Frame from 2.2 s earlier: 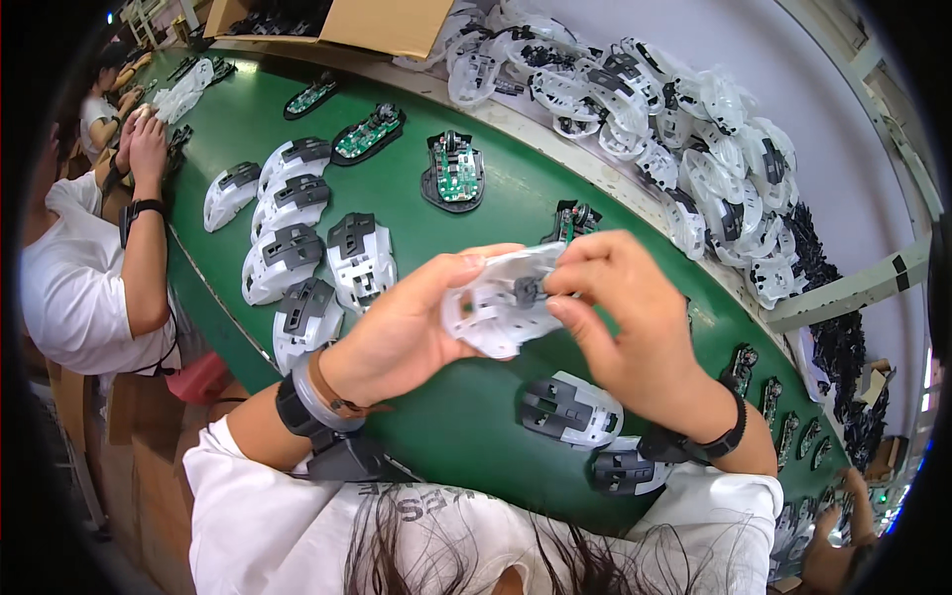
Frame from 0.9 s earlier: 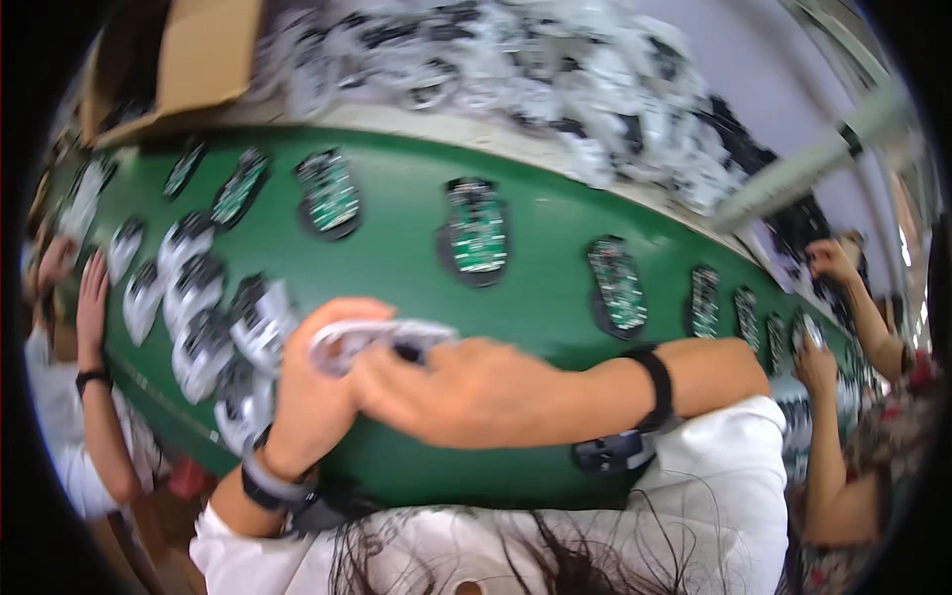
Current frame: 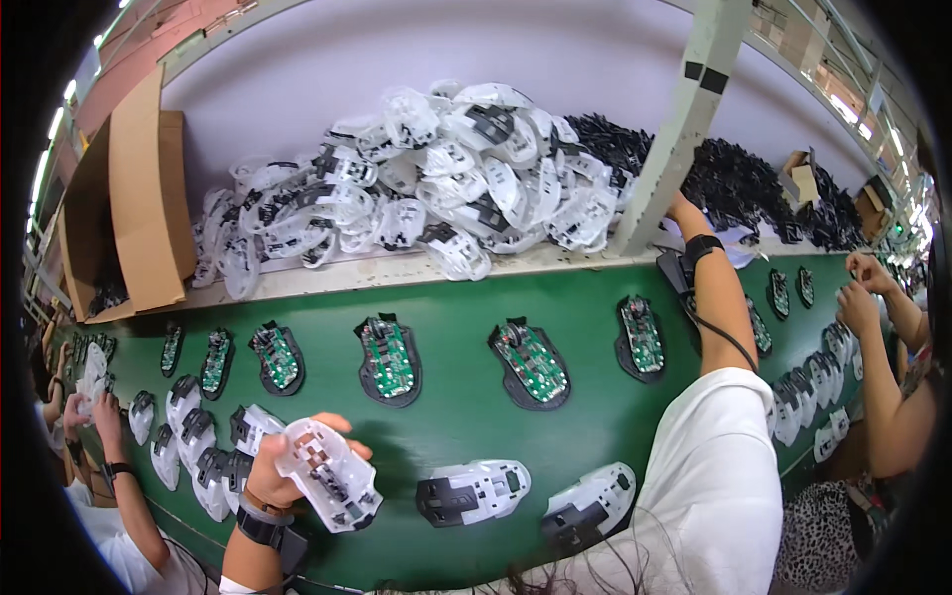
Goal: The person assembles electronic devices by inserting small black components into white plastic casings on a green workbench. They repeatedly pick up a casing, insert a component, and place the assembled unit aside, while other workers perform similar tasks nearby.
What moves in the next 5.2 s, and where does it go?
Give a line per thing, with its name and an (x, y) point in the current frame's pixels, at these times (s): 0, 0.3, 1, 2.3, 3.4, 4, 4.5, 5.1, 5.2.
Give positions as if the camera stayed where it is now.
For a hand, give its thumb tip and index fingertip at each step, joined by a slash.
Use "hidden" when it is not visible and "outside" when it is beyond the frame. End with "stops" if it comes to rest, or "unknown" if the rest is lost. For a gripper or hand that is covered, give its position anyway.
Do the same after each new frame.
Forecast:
white and grey mouse casing: (329, 473) (378, 568) (315, 478) (276, 466) (255, 463) (323, 562) stops
white and grey mouse casing: (257, 430) (257, 430) (257, 430) (257, 430) (257, 430) (257, 430) (257, 430) (324, 442) (316, 442)
white and grey mouse casing: hidden hidden hidden hidden hidden (220, 275) (272, 224) (300, 213) (296, 219)
small black inner component: (333, 483) (371, 573) hidden hidden hidden hidden hidden hidden hidden
black side-button piece: hidden hidden hidden (339, 445) (319, 465) hidden hidden hidden hidden
left hand: (276, 433)/(344, 429) (333, 532)/(413, 537) (370, 498)/(340, 436) (332, 469)/(337, 436) (320, 481)/(281, 415) (362, 552)/(328, 475) (261, 496)/(256, 468) (305, 487)/(298, 426) (297, 483)/(283, 420)
right hand: (640, 193)/(640, 184) (680, 216)/(680, 208) (715, 196)/(725, 198) (386, 473)/(372, 465) (331, 474)/(332, 424) (327, 398)/(314, 371) (295, 255)/(301, 252) (329, 225)/(321, 216) (340, 228)/(332, 220)

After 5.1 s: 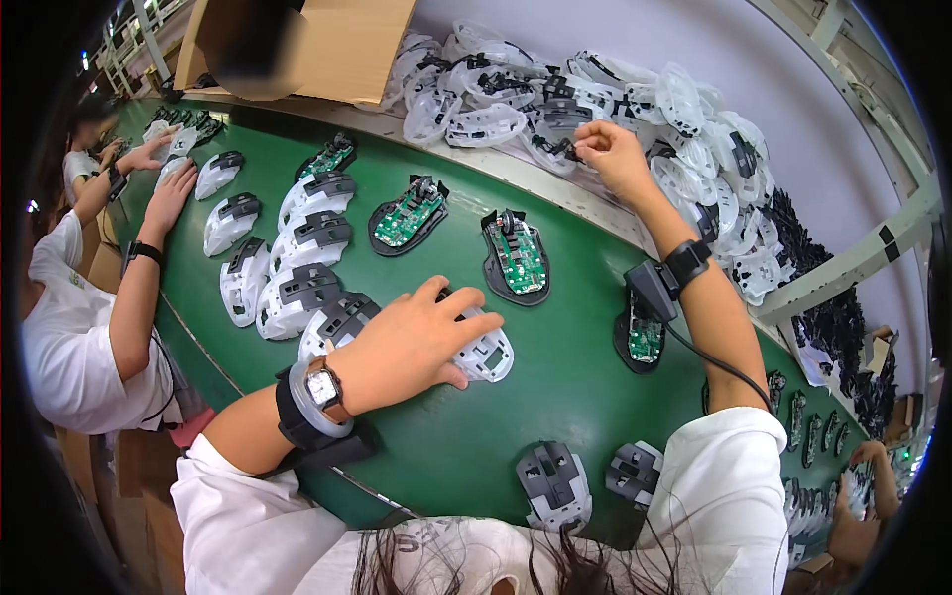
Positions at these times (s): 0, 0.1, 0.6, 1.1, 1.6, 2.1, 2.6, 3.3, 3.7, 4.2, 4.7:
white and grey mouse casing: (473, 339) (470, 337) (496, 316) (485, 347) (456, 331) (445, 346) (450, 353) (458, 352) (430, 352) (526, 365) (536, 346)
white and grey mouse casing: (565, 119) (564, 123) (563, 173) stops
small black inner component: hidden hidden (591, 221) (601, 252) (477, 336) (467, 341) (467, 349) (469, 349) (484, 361) (504, 377) hidden
left hand: (456, 382)/(498, 319) (460, 376)/(493, 308) (427, 279)/(486, 263) (465, 332)/(486, 306) (465, 356)/(468, 275) (456, 357)/(470, 289) (462, 369)/(475, 303) (451, 367)/(467, 302) (466, 372)/(474, 320) (472, 369)/(510, 306) (507, 404)/(503, 300)
right hand: (580, 146)/(575, 133) (594, 157)/(590, 145) (600, 235)/(598, 212) (602, 239)/(604, 236) (489, 359)/(510, 340) (487, 356)/(519, 349) (484, 367)/(521, 358) (506, 370)/(511, 311) (489, 398)/(468, 377) (820, 324)/(818, 319) (798, 339)/(795, 338)

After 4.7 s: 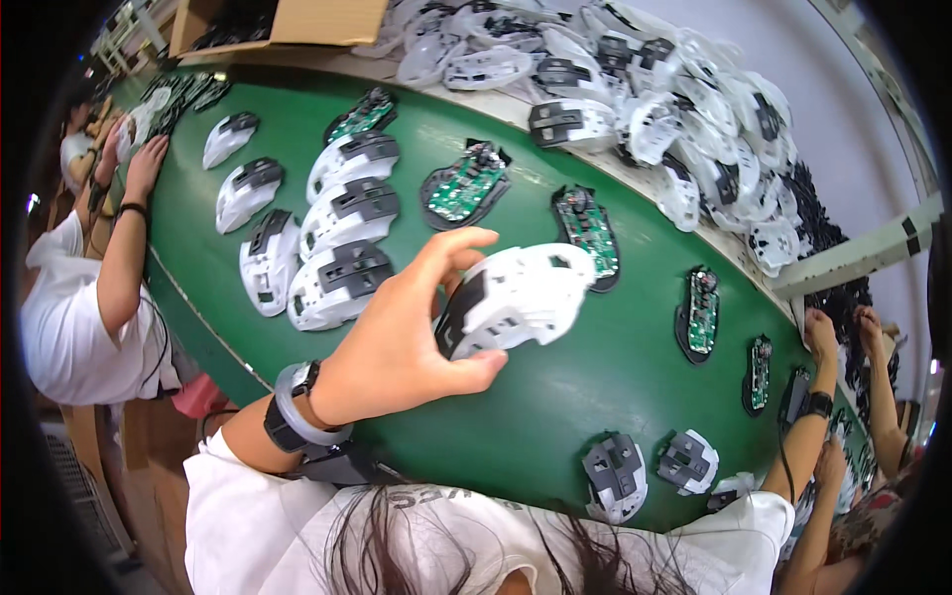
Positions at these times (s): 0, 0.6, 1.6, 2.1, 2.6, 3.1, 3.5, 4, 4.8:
white and grey mouse casing: (515, 300) (494, 311) (449, 314) (465, 320) (559, 411) stops
white and grey mouse casing: (310, 311) (310, 311) (310, 311) (310, 311) (310, 311) (310, 311) (382, 340) (315, 311) (341, 316)
white and grey mouse casing: (353, 162) (353, 162) (353, 162) (353, 162) (334, 180) (225, 232) stops
white and grey mouse casing: (571, 123) (571, 123) (571, 123) (571, 123) (539, 123) (612, 36) hidden hidden hidden
white and grey mouse casing: hidden hidden hidden hidden hidden hidden hidden (506, 73) (634, 12)
black side-button piece: hidden (814, 283) (471, 318) (477, 344) hidden hidden hidden hidden hidden
left hand: (485, 365)/(478, 252) (492, 356)/(503, 272) (476, 355)/(481, 284) (479, 378)/(473, 254) (368, 212)/(359, 189) (346, 306)/(330, 230) (389, 385)/(408, 314) (406, 362)/(420, 289) (365, 374)/(363, 292)
right hand: (794, 304)/(791, 303) (808, 294)/(813, 283) (501, 325)/(490, 292) (499, 374)/(489, 267) (552, 145)/(534, 99) (605, 58)/(634, 27) (503, 98)/(494, 78) (514, 94)/(514, 73) (664, 16)/(666, 17)

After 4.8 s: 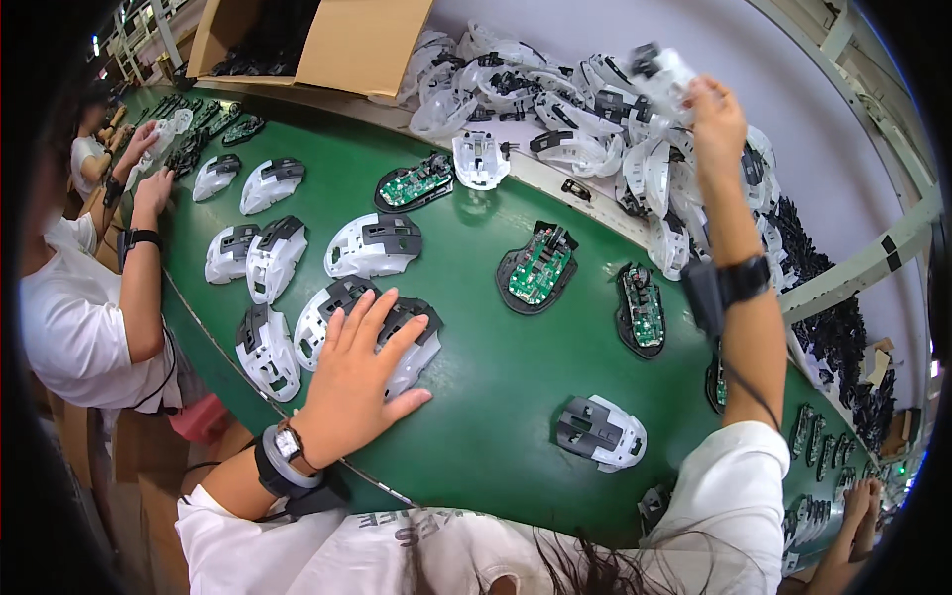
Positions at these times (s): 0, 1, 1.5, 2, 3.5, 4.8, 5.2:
white and grey mouse casing: (405, 345) (473, 335) (442, 329) (454, 350) (520, 401) (505, 353) (494, 352)
small black inner component: (576, 189) (493, 330) (458, 328) (453, 349) (499, 409) hidden hidden
black side-button piece: hidden hidden hidden hidden (800, 324) (523, 364) (512, 347)
left hand: (420, 397)/(428, 326) (444, 287)/(489, 272) (454, 341)/(476, 275) (460, 365)/(478, 309) (504, 438)/(527, 354) (523, 390)/(526, 317) (517, 374)/(502, 328)
right hand: (690, 86)/(690, 85) (523, 338)/(519, 323) (497, 341)/(495, 327) (494, 389)/(487, 359) (795, 328)/(805, 317) (568, 389)/(538, 348) (551, 395)/(526, 351)

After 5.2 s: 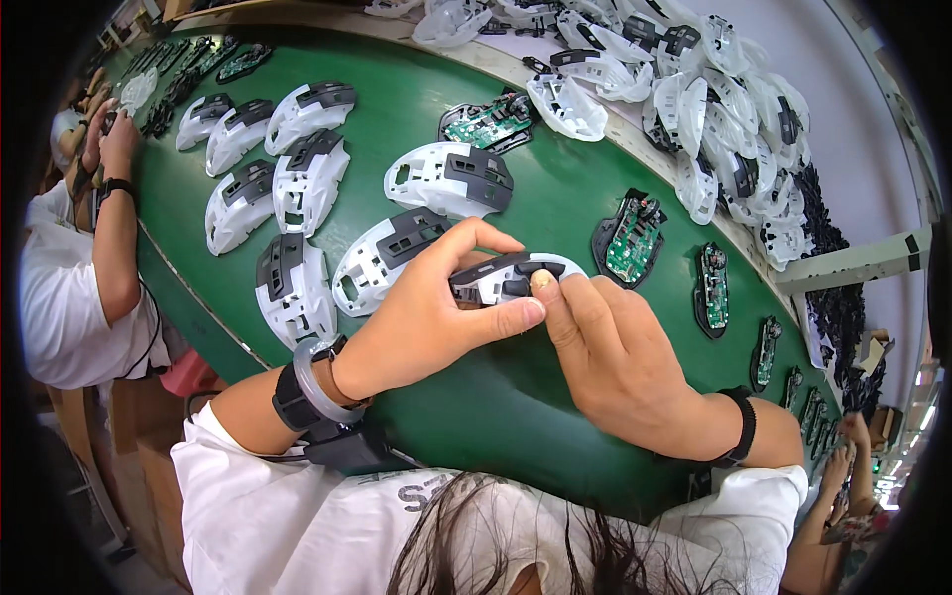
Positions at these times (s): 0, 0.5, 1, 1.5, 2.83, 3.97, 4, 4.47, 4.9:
white and grey mouse casing: (516, 283) (519, 324) (636, 443) stops
white and grey mouse casing: (448, 180) (448, 180) (471, 186) (399, 151) (507, 287) (502, 304) (500, 305) (520, 323) (492, 339)
black side-button piece: (530, 278) (532, 352) hidden hidden hidden hidden hidden hidden hidden
small black inner component: (535, 64) (535, 64) (531, 52) hidden (510, 287) (519, 303) (519, 301) (525, 319) (464, 327)
left hand: (538, 312)/(517, 254) (529, 385)/(538, 260) (441, 220)/(489, 170) (352, 108)/(423, 118) (499, 308)/(524, 245) (496, 336)/(521, 248) (495, 333)/(520, 249) (499, 333)/(533, 265) (480, 330)/(516, 266)
right hand: (573, 339)/(549, 283) (549, 378)/(562, 269) (545, 54)/(540, 38) (644, 112)/(650, 112) (550, 333)/(536, 298) (561, 321)/(580, 295) (558, 325)/(579, 295) (543, 354)/(584, 288) (713, 541)/(719, 538)

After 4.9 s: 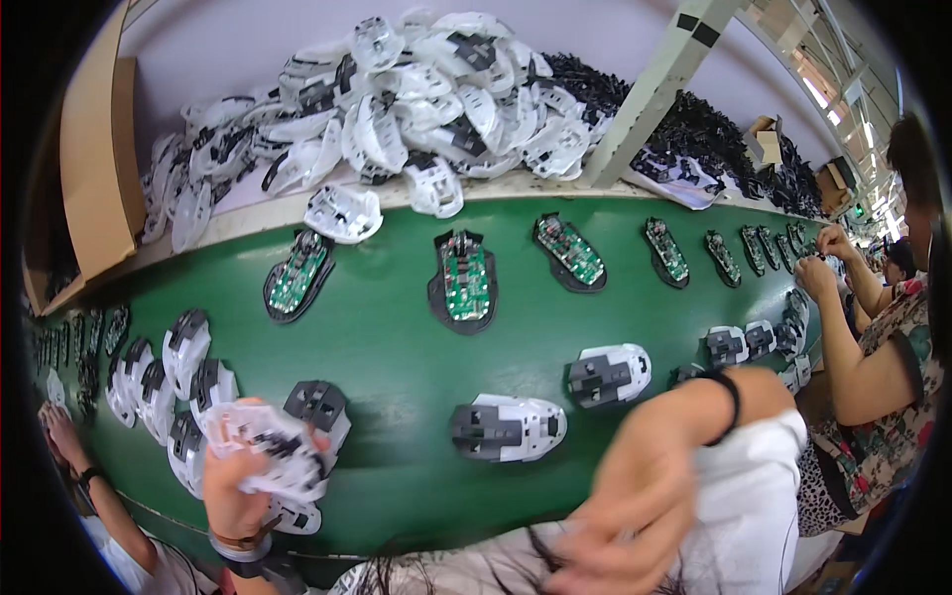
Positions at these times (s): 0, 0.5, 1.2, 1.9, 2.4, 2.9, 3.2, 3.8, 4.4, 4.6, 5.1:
white and grey mouse casing: (268, 449) (336, 486) (400, 367) (391, 366) (516, 467) stops
white and grey mouse casing: (213, 393) (213, 393) (213, 393) (213, 393) (213, 393) (213, 393) (213, 393) (261, 358) (315, 20) outside outside
white and grey mouse casing: (315, 416) (315, 416) (315, 416) (315, 416) (315, 416) (309, 343) (304, 89) hidden hidden hidden hidden
white and grey mouse casing: (292, 509) (292, 509) (292, 509) (292, 509) (292, 509) (292, 509) (292, 509) (292, 509) (292, 509) (292, 509) (309, 461)
small black inner component: (277, 443) (352, 497) hidden hidden hidden hidden hidden hidden hidden hidden hidden
left hand: (267, 446)/(276, 390) (313, 508)/(352, 427) (415, 424)/(375, 337) (365, 423)/(317, 349) (384, 463)/(353, 382) (277, 399)/(236, 327) (290, 119)/(264, 70) (277, 416)/(253, 355) (300, 74)/(307, 3) (335, 140)/(377, 42) (270, 467)/(294, 413)
right hand: (578, 528)/(565, 530) (671, 182)/(670, 168) (403, 393)/(381, 385) (374, 426)/(345, 345) (437, 397)/(380, 340) (391, 384)/(252, 455) (500, 329)/(334, 413) (440, 360)/(316, 403) (428, 436)/(388, 390) (527, 383)/(512, 357) (655, 176)/(656, 166)

